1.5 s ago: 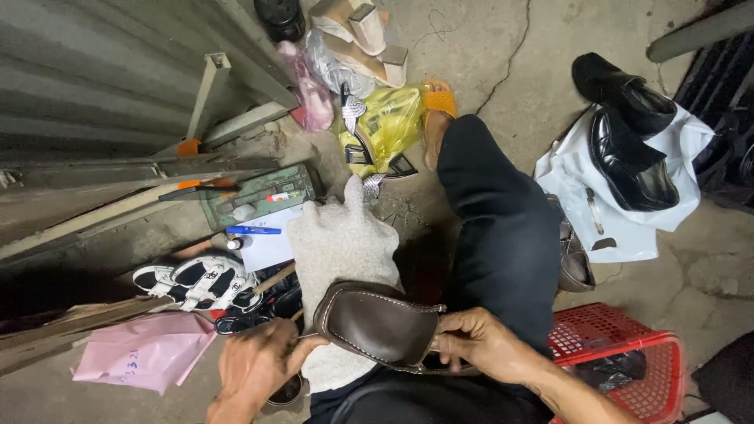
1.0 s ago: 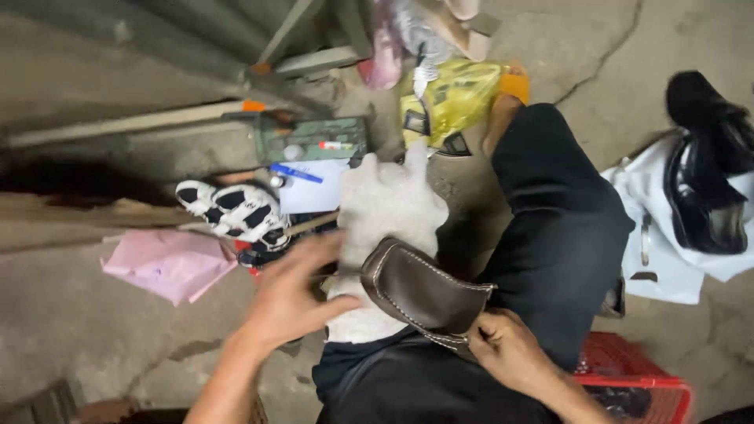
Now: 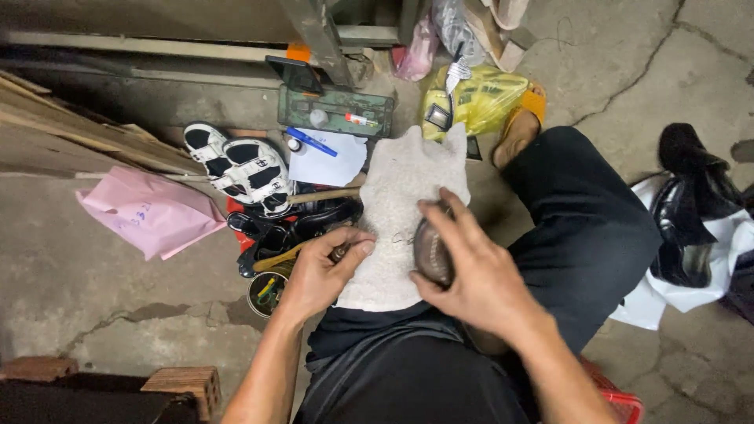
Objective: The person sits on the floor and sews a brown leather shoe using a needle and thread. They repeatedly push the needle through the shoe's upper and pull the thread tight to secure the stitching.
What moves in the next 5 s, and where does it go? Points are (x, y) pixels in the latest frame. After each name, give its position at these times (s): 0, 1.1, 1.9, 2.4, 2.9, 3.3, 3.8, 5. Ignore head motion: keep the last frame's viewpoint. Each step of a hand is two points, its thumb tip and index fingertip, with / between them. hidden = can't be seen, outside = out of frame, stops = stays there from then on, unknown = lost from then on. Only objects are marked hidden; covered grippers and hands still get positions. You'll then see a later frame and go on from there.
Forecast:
brown leather shoe with white stitching: (443, 261) (460, 257) (461, 288) (467, 282) (460, 288) (425, 274) (481, 295) (458, 270)
sewing awl: (342, 251) (399, 249) (264, 246) (330, 240) (385, 225) (315, 254) (412, 271) (372, 282)
dark sewing thread: (398, 239) (426, 232) (380, 250) (388, 257) hidden hidden hidden (418, 257)
left hand: (371, 248)/(374, 242) (426, 250)/(404, 272) (296, 221)/(293, 247) (376, 238)/(362, 208) (421, 234)/(406, 195) (344, 243)/(348, 230) (439, 281)/(447, 237) (395, 271)/(368, 296)
right hand: (413, 283)/(422, 204) (434, 275)/(433, 210) (521, 331)/(511, 288) (587, 325)/(577, 346) (657, 364)/(668, 357) (413, 309)/(435, 244) (469, 312)/(478, 226) (433, 274)/(435, 214)

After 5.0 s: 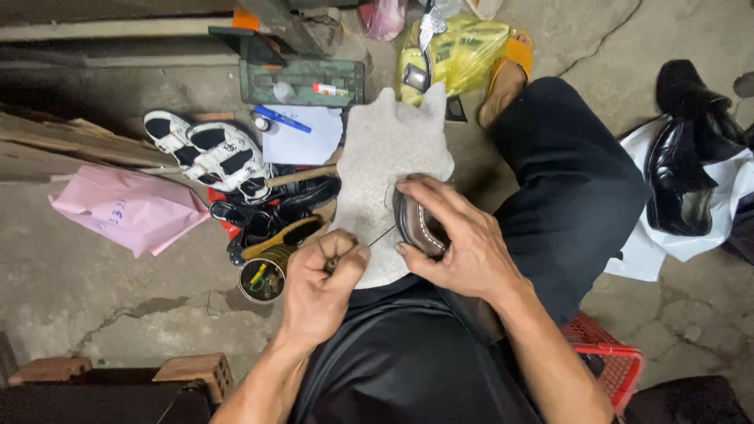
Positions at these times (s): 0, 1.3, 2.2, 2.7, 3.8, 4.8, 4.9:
brown leather shoe with white stitching: (429, 240) (443, 245) (450, 273) (467, 276) (455, 295) (483, 250) (485, 252)
sewing awl: (337, 261) (281, 272) (366, 261) (374, 257) (386, 243) (416, 202) (418, 203)
dark sewing thread: (384, 231) (379, 231) hidden hidden (400, 226) hidden hidden
left hand: (362, 247)/(333, 277) (317, 271)/(328, 271) (411, 261)/(381, 243) (409, 253)/(387, 258) (418, 243)/(405, 242) (451, 197)/(441, 199) (454, 197)/(444, 202)
right hand: (404, 247)/(400, 182) (429, 254)/(437, 178) (510, 307)/(503, 290) (612, 297)/(625, 310) (474, 307)/(458, 283) (585, 342)/(572, 362) (646, 345)/(610, 363)

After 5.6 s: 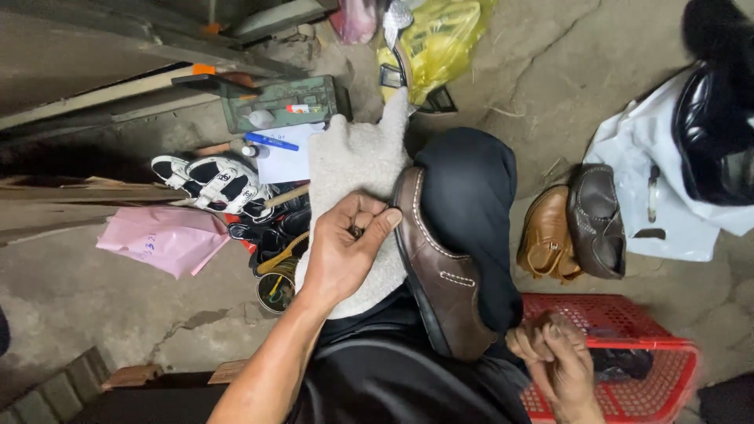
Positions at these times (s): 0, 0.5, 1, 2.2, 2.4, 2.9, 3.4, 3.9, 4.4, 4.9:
brown leather shoe with white stitching: (438, 266) (404, 314) (406, 302) (430, 299) (442, 297) (442, 297) (442, 297) (483, 346) (454, 352) (443, 353)
sewing awl: (358, 230) (328, 251) (266, 268) (354, 245) (353, 244) (349, 240) (358, 281) (337, 305) (397, 387) (386, 370)
dark sewing thread: hidden hidden (349, 218) (328, 193) (327, 193) (335, 198) hidden hidden hidden hidden
left hand: (394, 215)/(382, 225) (354, 239)/(358, 231) (296, 265)/(309, 260) (371, 238)/(376, 194) (369, 226)/(383, 214) (368, 220)/(381, 208) (388, 261)/(401, 242) (346, 322)/(355, 287) (361, 407)/(390, 389) (344, 394)/(376, 377)
right hand: (550, 324)/(556, 353) (377, 259)/(401, 173) (371, 249)/(379, 163) (483, 299)/(481, 277) (502, 329)/(500, 329) (527, 332)/(529, 350) (498, 315)/(511, 206) (533, 402)/(432, 255) (491, 396)/(395, 277) (472, 390)/(383, 277)

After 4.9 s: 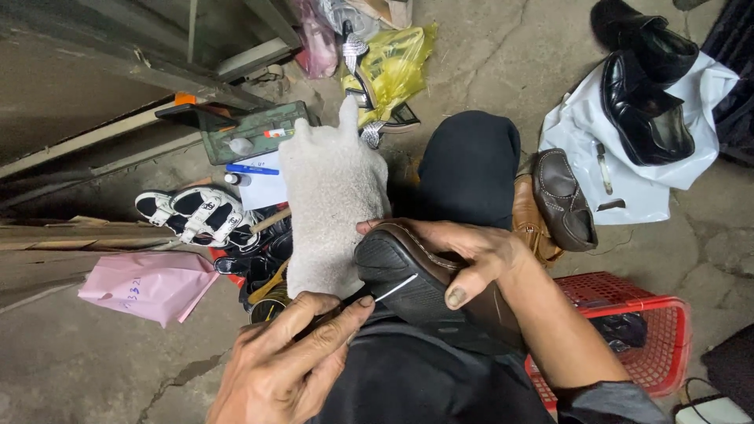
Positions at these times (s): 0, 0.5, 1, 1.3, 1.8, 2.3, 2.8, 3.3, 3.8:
brown leather shoe with white stitching: (426, 285) (397, 260) (372, 255) (368, 238) (366, 223) (376, 248) (376, 257) (370, 255) (363, 250)
sewing awl: (375, 299) (336, 270) (307, 248) (316, 235) (308, 240) (300, 245) (293, 250) (294, 262) hidden
left hand: (340, 330)/(366, 303) (280, 315)/(308, 284) (271, 286)/(303, 248) (261, 281)/(309, 237) (295, 260)/(325, 225) (275, 272)/(305, 249) (275, 280)/(292, 268) (301, 274)/(300, 261) (303, 265)/(290, 281)
right hand: (454, 298)/(363, 231) (364, 284)/(329, 191) (333, 244)/(325, 181) (328, 231)/(324, 170) (325, 218)/(323, 165) (374, 219)/(368, 175) (568, 258)/(561, 251) (427, 261)/(406, 257) (428, 251)/(413, 252)

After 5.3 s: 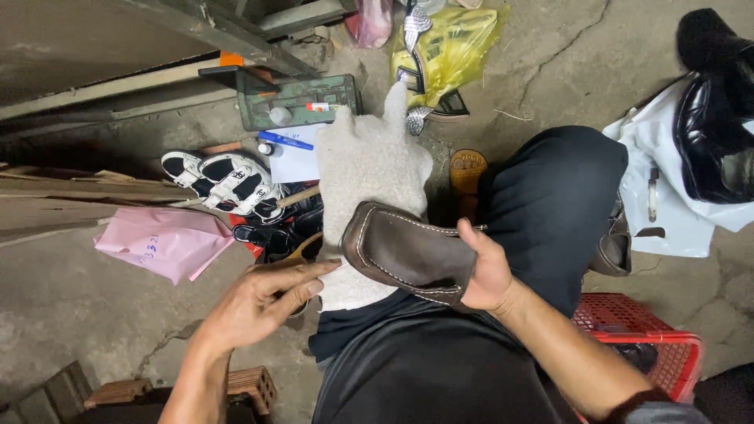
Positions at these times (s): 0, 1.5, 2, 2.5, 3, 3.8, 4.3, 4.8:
brown leather shoe with white stitching: (410, 254) (396, 265) (420, 265) (411, 262) (420, 265) (435, 274) (403, 262) (396, 258)
sewing awl: (335, 259) hidden hidden hidden (318, 293) (318, 293) (318, 293) (315, 271)
left hand: (318, 284)/(339, 272) (308, 289)/(324, 287) (318, 288)/(329, 273) (356, 291)/(356, 278) (469, 314)/(457, 287) (444, 292)/(427, 308) (424, 311)/(418, 303) (315, 287)/(323, 261)
right hand: (461, 222)/(411, 237) (444, 257)/(414, 266) (503, 282)/(502, 269) (476, 290)/(473, 272) (464, 275)/(466, 261) (525, 357)/(515, 347) (453, 283)/(435, 279) (430, 271)/(421, 274)

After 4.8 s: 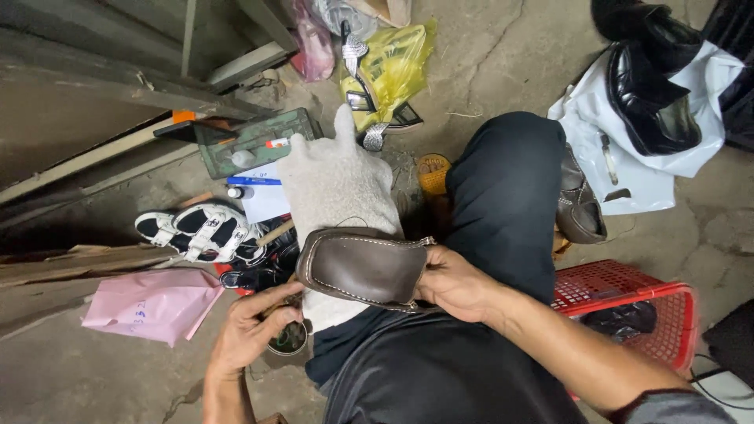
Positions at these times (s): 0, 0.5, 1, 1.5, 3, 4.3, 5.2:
brown leather shoe with white stitching: (368, 270) (388, 278) (382, 272) (385, 275) (386, 270) (381, 267) (396, 260)
sewing awl: (292, 299) hidden hidden hidden hidden (290, 294) (269, 294)
left hand: (296, 314)/(300, 287) (305, 309)/(323, 295) (300, 313)/(318, 298) (301, 318)/(319, 306) (310, 310)/(317, 293) (329, 290)/(294, 273) (309, 287)/(294, 262)
right hand: (401, 275)/(394, 280) (361, 264)/(354, 245) (308, 195)/(295, 176) (308, 197)/(296, 182) (375, 242)/(358, 242) (421, 277)/(402, 278) (442, 267)/(418, 279)

